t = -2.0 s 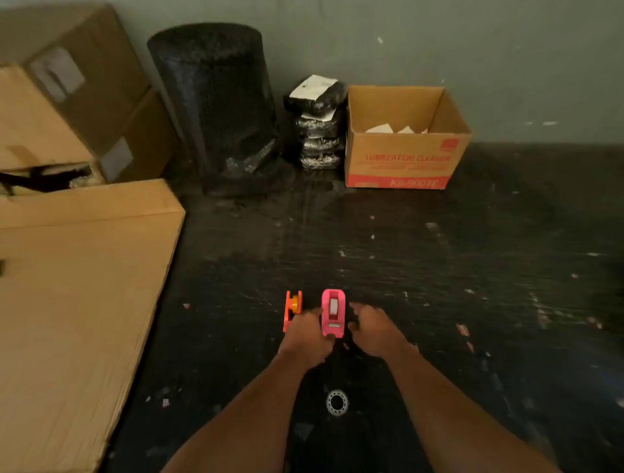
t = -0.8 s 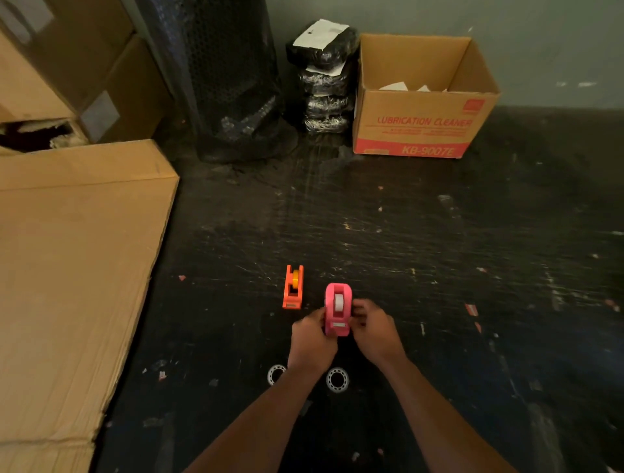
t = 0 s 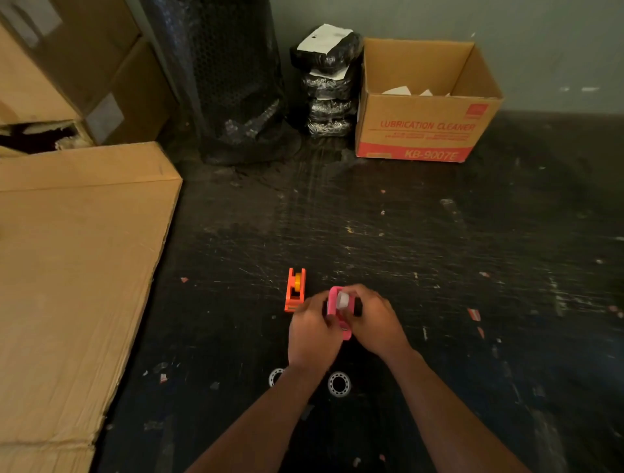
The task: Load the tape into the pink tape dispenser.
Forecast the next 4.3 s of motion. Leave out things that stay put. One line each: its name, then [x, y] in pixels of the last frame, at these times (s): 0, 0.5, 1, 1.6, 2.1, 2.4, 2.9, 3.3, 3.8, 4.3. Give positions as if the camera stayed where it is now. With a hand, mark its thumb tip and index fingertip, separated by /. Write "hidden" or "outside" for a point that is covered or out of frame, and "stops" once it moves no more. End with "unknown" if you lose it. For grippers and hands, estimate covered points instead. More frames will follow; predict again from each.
thin white bearing-like tape roll: [342, 299] [345, 297] [374, 353] [377, 358] stops
clear tape roll: [338, 384] [338, 384] [338, 384] [341, 376] [357, 295] [361, 281] [362, 277] [357, 275] [354, 279] [351, 297]
left hand: [331, 310]/[334, 291] [334, 299]/[342, 291] [340, 307]/[341, 294] [336, 310]/[341, 297] [342, 292]/[343, 278] [348, 283]/[349, 266] [352, 281]/[352, 266] [346, 282]/[351, 268] [343, 287]/[349, 272] [344, 331]/[333, 300]
right hand: [341, 307]/[340, 290] [346, 305]/[343, 295] [373, 357]/[370, 348] [337, 385]/[339, 353] [351, 305]/[351, 289] [363, 276]/[356, 278] [367, 276]/[362, 259] [363, 281]/[358, 261] [355, 286]/[353, 264] [347, 308]/[346, 284]

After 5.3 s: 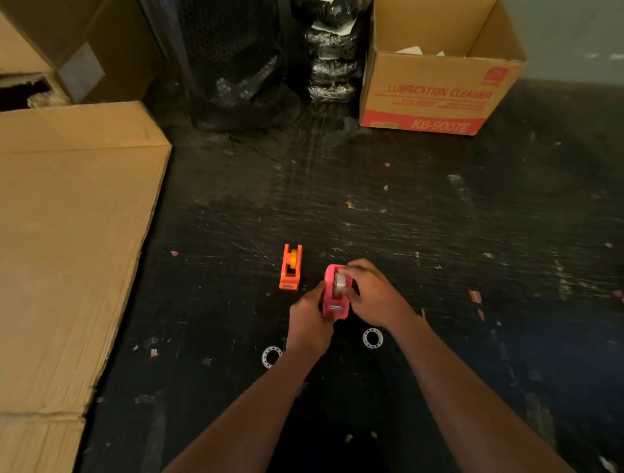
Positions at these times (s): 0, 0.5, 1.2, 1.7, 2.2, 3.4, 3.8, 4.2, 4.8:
left hand: [331, 310]/[332, 285] [330, 299]/[336, 282] [338, 290]/[338, 291] [331, 287]/[333, 278] [331, 283]/[335, 275] [340, 282]/[336, 274] [340, 304]/[333, 295] [340, 293]/[334, 286] [337, 299]/[326, 284]
right hand: [348, 288]/[340, 267] [352, 287]/[346, 263] [355, 290]/[344, 269] [354, 290]/[341, 269] [343, 289]/[339, 272] [354, 292]/[347, 267] [354, 291]/[349, 266] [354, 308]/[343, 271] [342, 297]/[339, 271]

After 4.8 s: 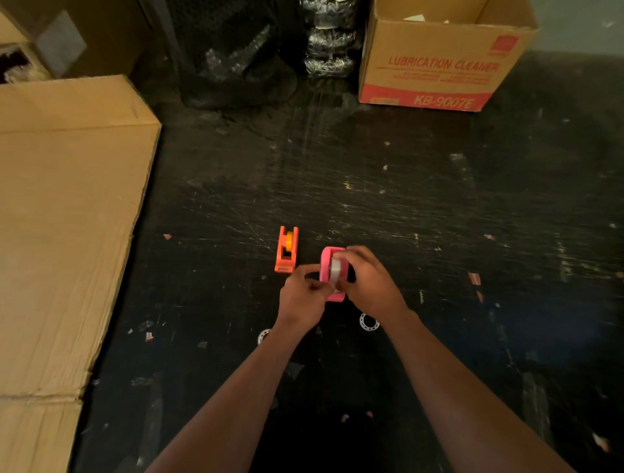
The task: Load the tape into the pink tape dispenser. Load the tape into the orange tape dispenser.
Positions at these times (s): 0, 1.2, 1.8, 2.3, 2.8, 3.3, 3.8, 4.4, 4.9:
pink tape dispenser: [333, 274] [333, 274] [332, 272] [331, 272] [332, 273] [332, 272] [340, 248] [340, 243] [340, 243]
orange tape dispenser body: [287, 250] [287, 250] [287, 250] [287, 250] [287, 250] [287, 250] [287, 250] [289, 250] [287, 266]
clear tape roll: [335, 268] [335, 274] [335, 265] [333, 265] [333, 266] [332, 265] [340, 241] stops
yellow bearing-like tape roll: [289, 241] [289, 241] [289, 241] [289, 241] [289, 241] [289, 241] [289, 241] [289, 241] [290, 255]
left hand: [334, 282]/[322, 267] [334, 297]/[317, 277] [331, 295]/[313, 271] [334, 294]/[315, 274] [336, 295]/[320, 276] [318, 289]/[325, 273] [322, 252]/[332, 243] [274, 243]/[273, 235] [278, 257]/[280, 259]
right hand: [339, 280]/[336, 253] [344, 281]/[344, 242] [342, 272]/[334, 247] [348, 271]/[344, 238] [348, 271]/[344, 239] [348, 272]/[346, 248] [357, 250]/[354, 229] [312, 255]/[309, 237] [295, 269]/[290, 262]

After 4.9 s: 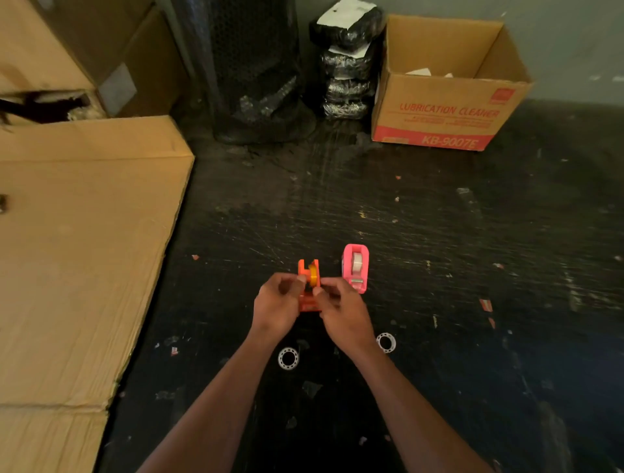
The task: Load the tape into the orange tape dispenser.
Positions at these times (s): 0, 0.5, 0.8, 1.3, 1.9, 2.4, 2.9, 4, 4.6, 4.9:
orange tape dispenser body: [309, 286] [313, 334] [318, 339] [320, 341] [327, 351] [331, 346] [338, 338] [328, 330] [322, 332] [323, 331]
orange dispenser side piece: [301, 281] [293, 329] [259, 319] [257, 329] [257, 329] [257, 329] hidden hidden hidden [260, 319]
clear tape roll: [288, 359] [288, 359] [288, 359] [288, 359] [288, 359] [292, 356] [294, 324] [317, 314] [321, 317] [322, 316]
yellow bearing-like tape roll: [313, 275] [315, 319] [321, 325] [320, 325] [281, 393] stops
left hand: [301, 277]/[303, 279] [294, 326]/[294, 312] [269, 324]/[257, 316] [313, 314]/[316, 308] [286, 397]/[291, 386] [300, 367]/[294, 342] [307, 335]/[288, 303] [313, 316]/[316, 298] [309, 306]/[314, 299] [268, 324]/[247, 300]
right hand: [317, 289]/[313, 282] [317, 336]/[317, 322] [319, 338]/[320, 325] [323, 342]/[324, 326] [330, 351]/[332, 334] [334, 344]/[336, 327] [340, 337]/[342, 321] [331, 331]/[333, 311] [333, 326]/[330, 310] [332, 326]/[330, 309]

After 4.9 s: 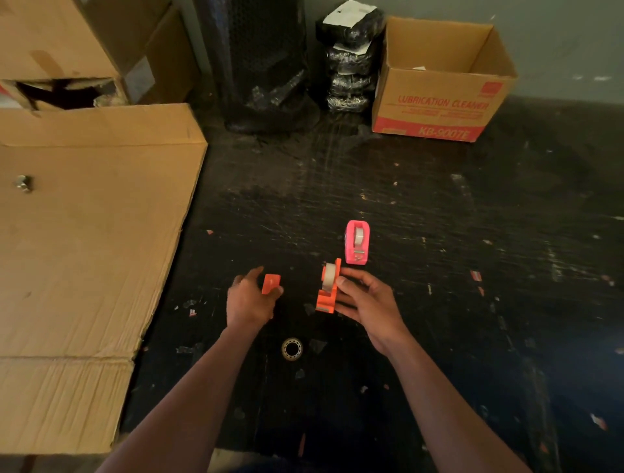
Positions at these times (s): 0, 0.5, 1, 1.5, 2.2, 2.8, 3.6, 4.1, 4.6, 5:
orange tape dispenser body: [330, 288] [333, 286] [333, 278] [330, 277] [316, 280] [312, 293] [316, 293] stops
orange dispenser side piece: [271, 285] [299, 276] [320, 274] [319, 275] [309, 279] [305, 293] [310, 288] stops
clear tape roll: [329, 276] [332, 275] [334, 269] [332, 269] [317, 273] [312, 287] [317, 284] stops
left hand: [279, 287]/[259, 267] [304, 272]/[296, 251] [322, 271]/[323, 250] [317, 272]/[321, 252] [305, 277]/[309, 271] [303, 288]/[308, 285] [313, 288]/[315, 278] [312, 281]/[316, 284] [311, 284]/[315, 282] [313, 278]/[312, 280]
right hand: [338, 281]/[336, 269] [340, 277]/[338, 267] [345, 271]/[339, 260] [341, 273]/[337, 260] [330, 281]/[323, 268] [321, 296]/[315, 285] [322, 298]/[325, 267] stops

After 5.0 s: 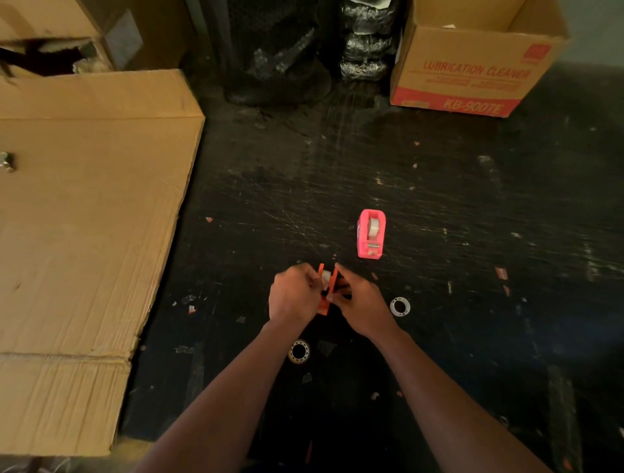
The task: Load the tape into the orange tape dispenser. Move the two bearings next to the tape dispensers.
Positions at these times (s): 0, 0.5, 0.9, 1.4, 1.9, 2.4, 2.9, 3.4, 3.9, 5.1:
orange tape dispenser body: [327, 290] [323, 290] [322, 290] [321, 291] [322, 289] [326, 262] [330, 238] stops
orange dispenser side piece: [320, 282] [316, 286] [315, 287] [314, 289] [315, 288] [320, 261] [323, 238] stops
thin white bearing-like tape roll: [400, 306] [400, 306] [400, 306] [400, 306] [400, 306] [400, 306] [400, 306] [394, 310] [389, 313] [299, 233]
clear tape roll: [326, 281] [323, 281] [322, 282] [321, 283] [323, 281] [328, 253] [331, 230] stops
yellow bearing-like tape roll: [298, 351] [298, 351] [298, 351] [298, 351] [298, 351] [298, 351] [298, 351] [298, 351] [301, 350] [273, 229]
left hand: [322, 276]/[322, 278] [322, 291]/[314, 283] [319, 312]/[309, 295] [319, 319]/[312, 302] [303, 291]/[309, 273] [312, 266]/[319, 249] [317, 241]/[320, 226] [311, 270]/[313, 256] [311, 354]/[305, 327] [275, 233]/[273, 209]
right hand: [331, 296]/[337, 261] [333, 294]/[338, 261] [332, 293]/[337, 259] [330, 293]/[334, 258] [332, 294]/[335, 262] [338, 265]/[331, 251] [338, 241]/[336, 232] [356, 275]/[356, 260] [391, 334]/[387, 299] [294, 241]/[300, 219]

